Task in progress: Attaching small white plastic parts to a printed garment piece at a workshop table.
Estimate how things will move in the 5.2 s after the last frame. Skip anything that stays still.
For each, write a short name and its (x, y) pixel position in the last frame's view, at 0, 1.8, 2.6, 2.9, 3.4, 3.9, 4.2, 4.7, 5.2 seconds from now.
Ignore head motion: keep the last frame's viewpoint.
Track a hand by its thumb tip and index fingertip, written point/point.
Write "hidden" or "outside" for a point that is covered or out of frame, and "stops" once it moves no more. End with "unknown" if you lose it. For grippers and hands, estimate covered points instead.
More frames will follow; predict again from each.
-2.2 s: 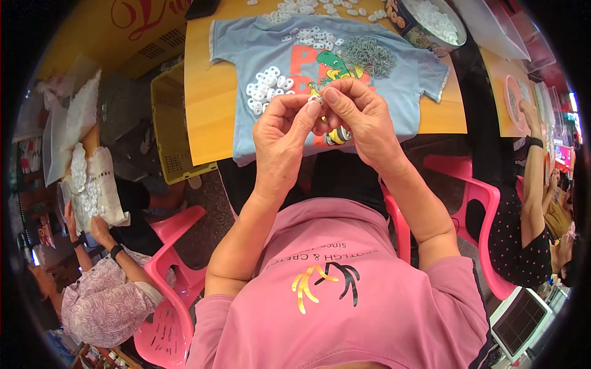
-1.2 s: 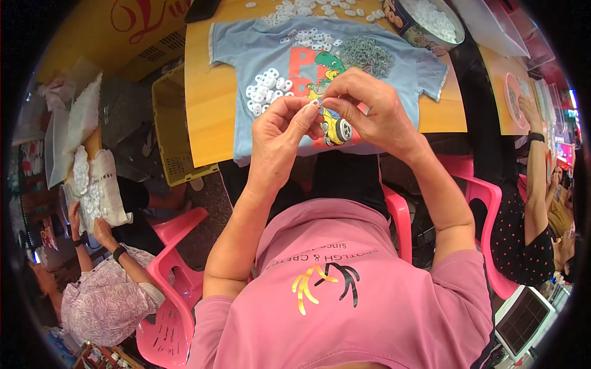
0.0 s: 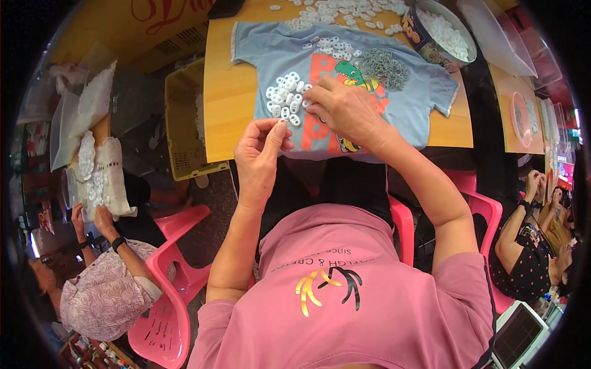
small white oval plastic base: (283, 121) (322, 107) (321, 108) (319, 117) (298, 129) (199, 100) hidden hidden hidden
small white oval plastic cap: (306, 103) (334, 98) (325, 104) (322, 111) (300, 127) (199, 98) hidden hidden hidden
small white oval plastic base: hidden hidden hidden hidden hidden hidden hidden (348, 68) (345, 100)
left hand: (283, 125)/(284, 124) (322, 109)/(323, 108) (322, 113)/(321, 114) (312, 117)/(317, 112) (297, 135)/(318, 122) (207, 99)/(201, 86) (199, 109)/(184, 94) (293, 106)/(294, 93) (345, 109)/(339, 104)
right hand: (312, 108)/(311, 97) (345, 99)/(337, 90) (336, 108)/(329, 100) (333, 108)/(325, 97) (314, 128)/(306, 92) (345, 90)/(342, 79) (356, 58)/(359, 52) (353, 69)/(348, 72) (355, 104)/(345, 101)

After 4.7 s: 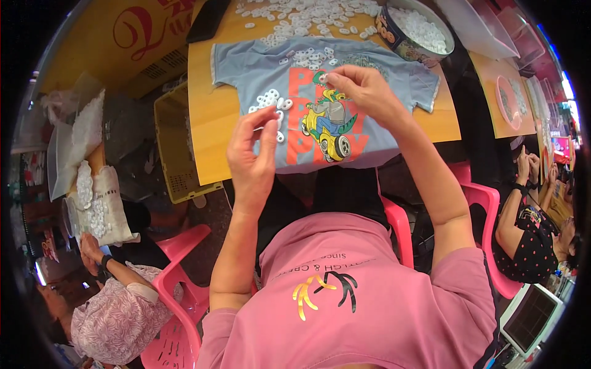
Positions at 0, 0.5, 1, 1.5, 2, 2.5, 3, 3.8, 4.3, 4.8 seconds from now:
small white oval plastic base: (324, 78) (322, 111) (325, 129) (317, 129) (317, 131) (317, 130) (317, 130) hidden hidden (317, 131)
left hand: (274, 123)/(273, 111) (323, 121)/(318, 116) (325, 134)/(322, 130) (316, 134)/(314, 131) stops
right hand: (329, 79)/(325, 82) (333, 114)/(323, 113) (342, 128)/(341, 121) (375, 102)/(375, 97) (361, 96)/(363, 92) (377, 87)/(369, 86) (378, 89)/(367, 84) (372, 99)/(365, 88) (373, 96)/(371, 91) (366, 103)/(368, 99)

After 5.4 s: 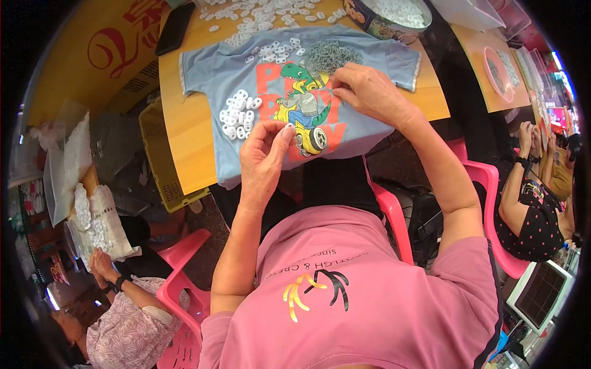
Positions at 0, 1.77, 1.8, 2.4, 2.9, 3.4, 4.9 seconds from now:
small white oval plastic base: (290, 125) hidden hidden (285, 119) (285, 118) (284, 117) (292, 93)
small metal wire hook: hidden (326, 91) (326, 91) (328, 97) (332, 94) (315, 103) (297, 92)
right hand: (339, 89)/(340, 83) (342, 87)/(340, 82) (340, 89)/(338, 83) (340, 99)/(339, 92) (342, 96)/(344, 92) (326, 106)/(320, 99) (305, 92)/(303, 95)

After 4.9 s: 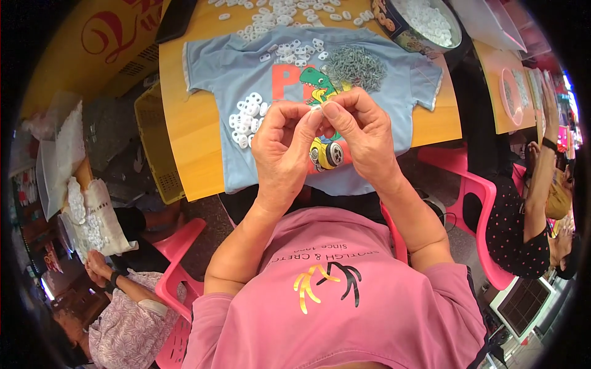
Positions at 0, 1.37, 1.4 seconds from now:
small white oval plastic base: (316, 108) (301, 148) (299, 148)
small metal wire hook: (320, 106) (305, 147) (302, 146)
left hand: (317, 113)/(314, 112) (301, 154)/(300, 154) (297, 154)/(296, 154)
right hand: (330, 109)/(326, 110) (311, 153)/(314, 151) (308, 153)/(311, 152)

